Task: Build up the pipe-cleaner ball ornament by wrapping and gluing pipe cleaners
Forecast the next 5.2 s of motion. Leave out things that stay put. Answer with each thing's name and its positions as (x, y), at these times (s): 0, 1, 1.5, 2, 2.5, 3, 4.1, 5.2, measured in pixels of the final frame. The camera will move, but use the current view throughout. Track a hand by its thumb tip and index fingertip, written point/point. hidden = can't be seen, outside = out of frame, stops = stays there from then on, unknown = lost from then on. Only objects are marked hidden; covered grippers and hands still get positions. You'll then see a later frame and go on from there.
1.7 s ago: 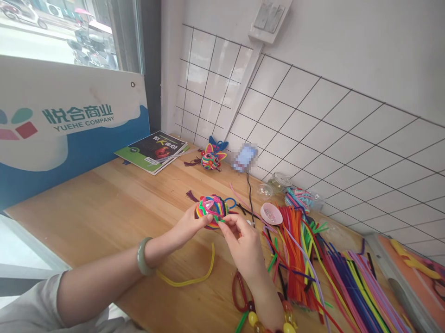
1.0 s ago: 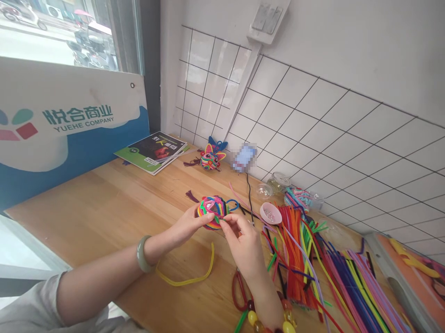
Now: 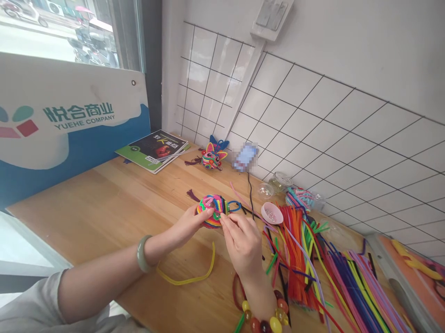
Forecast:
multicolored pipe-cleaner ball ornament: (213, 210) (211, 207) (213, 208) (213, 211) (214, 211) (213, 211) (213, 215) (202, 198)
white hot glue gun: hidden hidden hidden hidden hidden (243, 233) (243, 233) (251, 221)
left hand: (214, 208)/(221, 208) (217, 213)/(218, 201) (219, 218)/(220, 204) (216, 212)/(220, 206) (210, 204)/(219, 209) (208, 201)/(220, 211) (212, 207)/(219, 213) (196, 189)/(208, 195)
right hand: (227, 221)/(219, 215) (228, 221)/(220, 215) (227, 220)/(223, 220) (227, 220)/(221, 219) (234, 224)/(228, 222) (259, 247)/(254, 246) (252, 227)/(249, 224) (255, 229)/(251, 226)

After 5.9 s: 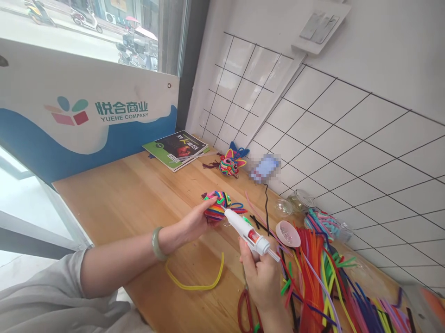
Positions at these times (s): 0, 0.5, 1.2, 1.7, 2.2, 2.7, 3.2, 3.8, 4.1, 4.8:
multicolored pipe-cleaner ball ornament: (217, 205) (217, 207) (216, 209) (217, 209) (217, 209) (217, 209) (217, 208) (218, 205) (223, 213) (228, 225)
white hot glue gun: (248, 235) (245, 234) (245, 235) (245, 235) (245, 235) (249, 234) (265, 230) (255, 241) stops
left hand: (217, 198)/(224, 204) (219, 199)/(225, 207) (219, 201)/(226, 207) (221, 200)/(225, 208) (221, 201)/(225, 209) (220, 200)/(225, 208) (217, 198)/(223, 207) (218, 196)/(224, 203) (226, 207)/(233, 212) (235, 225)/(238, 222)
right hand: (243, 241)/(247, 244) (240, 241)/(245, 240) (241, 241)/(247, 241) (240, 240)/(246, 240) (240, 242)/(246, 241) (244, 240)/(247, 239) (266, 235)/(260, 240) (255, 235)/(254, 249) (253, 235)/(253, 236) (240, 234)/(236, 237)

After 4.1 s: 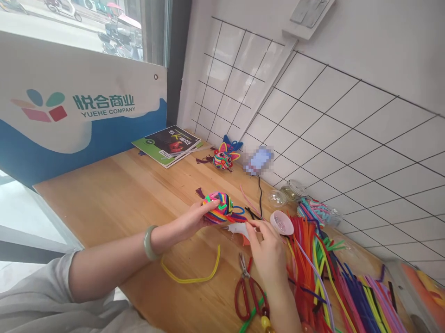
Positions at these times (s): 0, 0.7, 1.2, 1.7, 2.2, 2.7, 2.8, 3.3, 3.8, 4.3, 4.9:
multicolored pipe-cleaner ball ornament: (218, 207) (222, 218) (223, 220) (224, 219) (225, 220) (216, 199) (215, 195) (217, 197) (219, 200) stops
white hot glue gun: (243, 230) (243, 230) (243, 230) (243, 230) (243, 230) (243, 230) (243, 230) (267, 229) (280, 228) (271, 234) (266, 233)
left hand: (220, 200)/(227, 205) (229, 218)/(233, 215) (229, 218)/(235, 218) (232, 226)/(233, 218) (233, 227)/(233, 223) (220, 198)/(223, 197) (217, 195)/(222, 195) (218, 196)/(223, 199) (225, 207)/(228, 196) (226, 213)/(229, 199) (226, 216)/(228, 199)
right hand: (248, 227)/(247, 228) (234, 226)/(231, 230) (235, 228)/(231, 231) (238, 226)/(232, 229) (235, 225)/(234, 229) (270, 232)/(267, 240) (260, 243)/(259, 250) (264, 235)/(260, 239) (275, 237)/(271, 231) (266, 244)/(266, 237) (263, 247)/(261, 241)

